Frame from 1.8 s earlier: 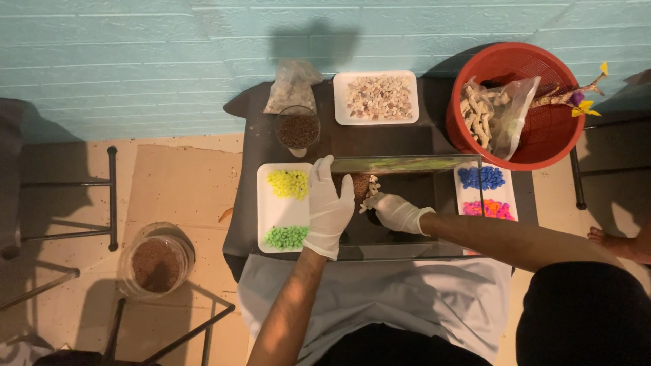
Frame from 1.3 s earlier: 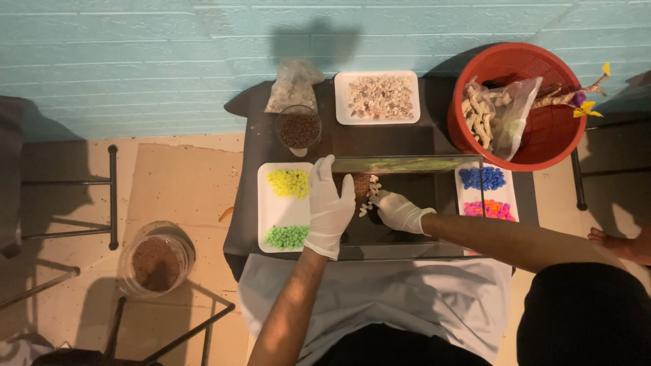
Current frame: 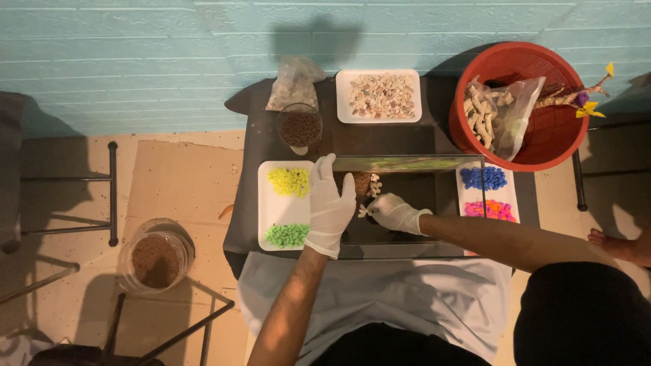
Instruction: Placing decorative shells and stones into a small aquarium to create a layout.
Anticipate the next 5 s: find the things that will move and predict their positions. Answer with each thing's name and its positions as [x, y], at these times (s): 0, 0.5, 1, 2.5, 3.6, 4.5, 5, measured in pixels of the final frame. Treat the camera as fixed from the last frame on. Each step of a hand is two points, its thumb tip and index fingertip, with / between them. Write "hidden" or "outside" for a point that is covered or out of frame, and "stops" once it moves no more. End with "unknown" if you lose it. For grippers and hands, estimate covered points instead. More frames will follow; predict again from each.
right hand: [373, 212]/[367, 212] [373, 210]/[373, 211] [377, 210]/[381, 211] [375, 210]/[380, 216] [374, 205]/[385, 199] [371, 211]/[384, 217] [375, 206]/[386, 214]

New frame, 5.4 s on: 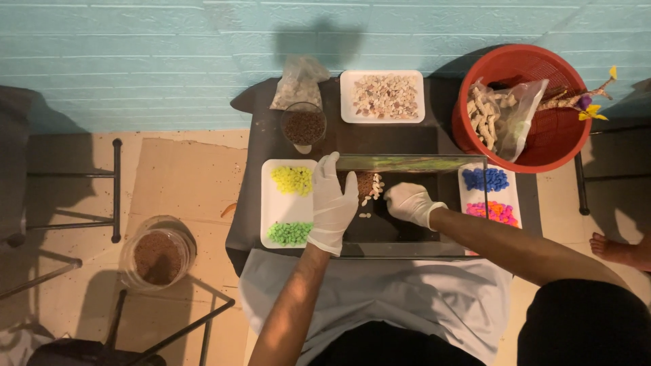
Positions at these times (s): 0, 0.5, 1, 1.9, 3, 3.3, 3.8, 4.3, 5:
right hand: [389, 200]/[392, 205] [393, 201]/[390, 199] [393, 192]/[395, 198] [392, 193]/[398, 196] [390, 189]/[395, 194] [391, 189]/[394, 194] [389, 193]/[390, 197] [382, 218]/[375, 220] [378, 217]/[367, 213]

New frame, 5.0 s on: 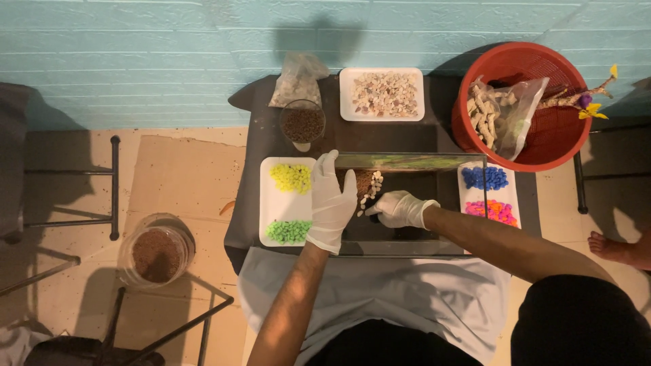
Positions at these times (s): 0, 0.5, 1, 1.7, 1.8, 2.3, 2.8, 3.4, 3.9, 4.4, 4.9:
pinch of small pale shells: hidden hidden hidden hidden hidden hidden hidden hidden [394, 87] [396, 85] [428, 92]
right hand: [377, 215]/[366, 211] [380, 217]/[364, 218] [377, 219]/[359, 220] [376, 225]/[351, 222] [376, 222]/[356, 221] [376, 217]/[363, 217] [389, 195]/[378, 190] [397, 95]/[407, 90] [393, 97]/[398, 96] [391, 93]/[396, 89] [431, 96]/[422, 108]

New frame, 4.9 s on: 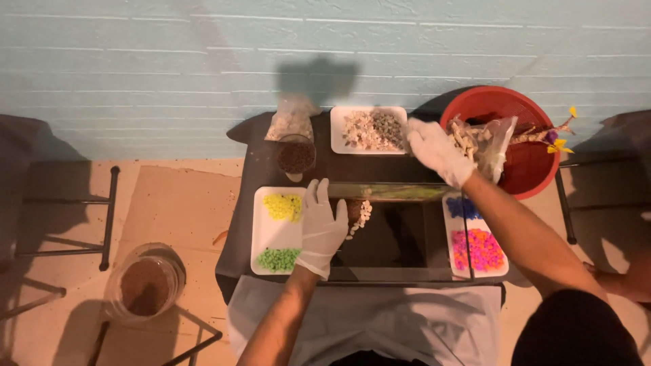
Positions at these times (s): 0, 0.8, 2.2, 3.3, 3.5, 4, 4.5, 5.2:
pinch of small pale shells: [409, 130] [359, 229] [359, 234] hidden hidden hidden hidden hidden
right hand: [411, 134]/[404, 144] [359, 238]/[368, 238] [365, 242]/[368, 241] [375, 232]/[374, 235] [377, 233]/[373, 233] [379, 234]/[378, 238] [379, 233]/[372, 231] [374, 239]/[371, 239]

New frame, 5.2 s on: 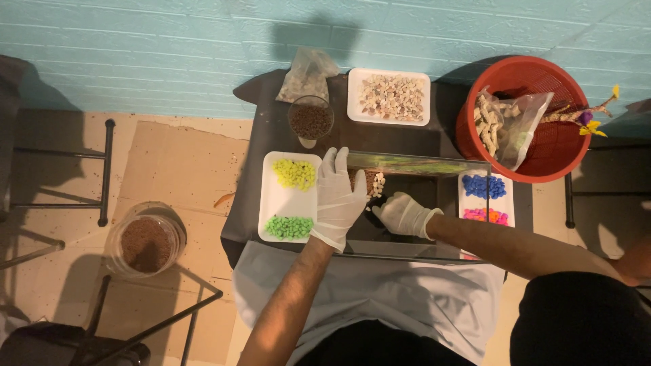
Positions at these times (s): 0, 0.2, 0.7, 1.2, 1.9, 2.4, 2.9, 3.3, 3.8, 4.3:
right hand: [384, 213]/[381, 213] [385, 215]/[377, 214] [383, 212]/[388, 219] [381, 216]/[371, 214] [384, 211]/[384, 215] [389, 208]/[393, 216] [394, 205]/[397, 213] [393, 206]/[396, 212] [393, 207]/[395, 211] [416, 167]/[406, 163]

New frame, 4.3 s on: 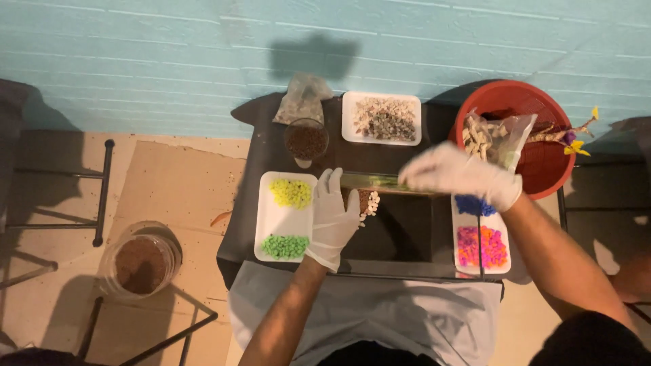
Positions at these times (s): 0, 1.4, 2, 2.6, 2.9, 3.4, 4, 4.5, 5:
pinch of small pale shells: hidden [391, 103] [390, 216] [380, 202] [383, 207] [381, 210] [380, 209] hidden hidden
right hand: [407, 186]/[398, 182] [389, 105]/[390, 102] [392, 220]/[387, 216] [380, 218]/[383, 212] [384, 220]/[384, 210] [381, 218]/[381, 215] [379, 219]/[382, 214] [398, 226]/[401, 224] [398, 130]/[398, 128]

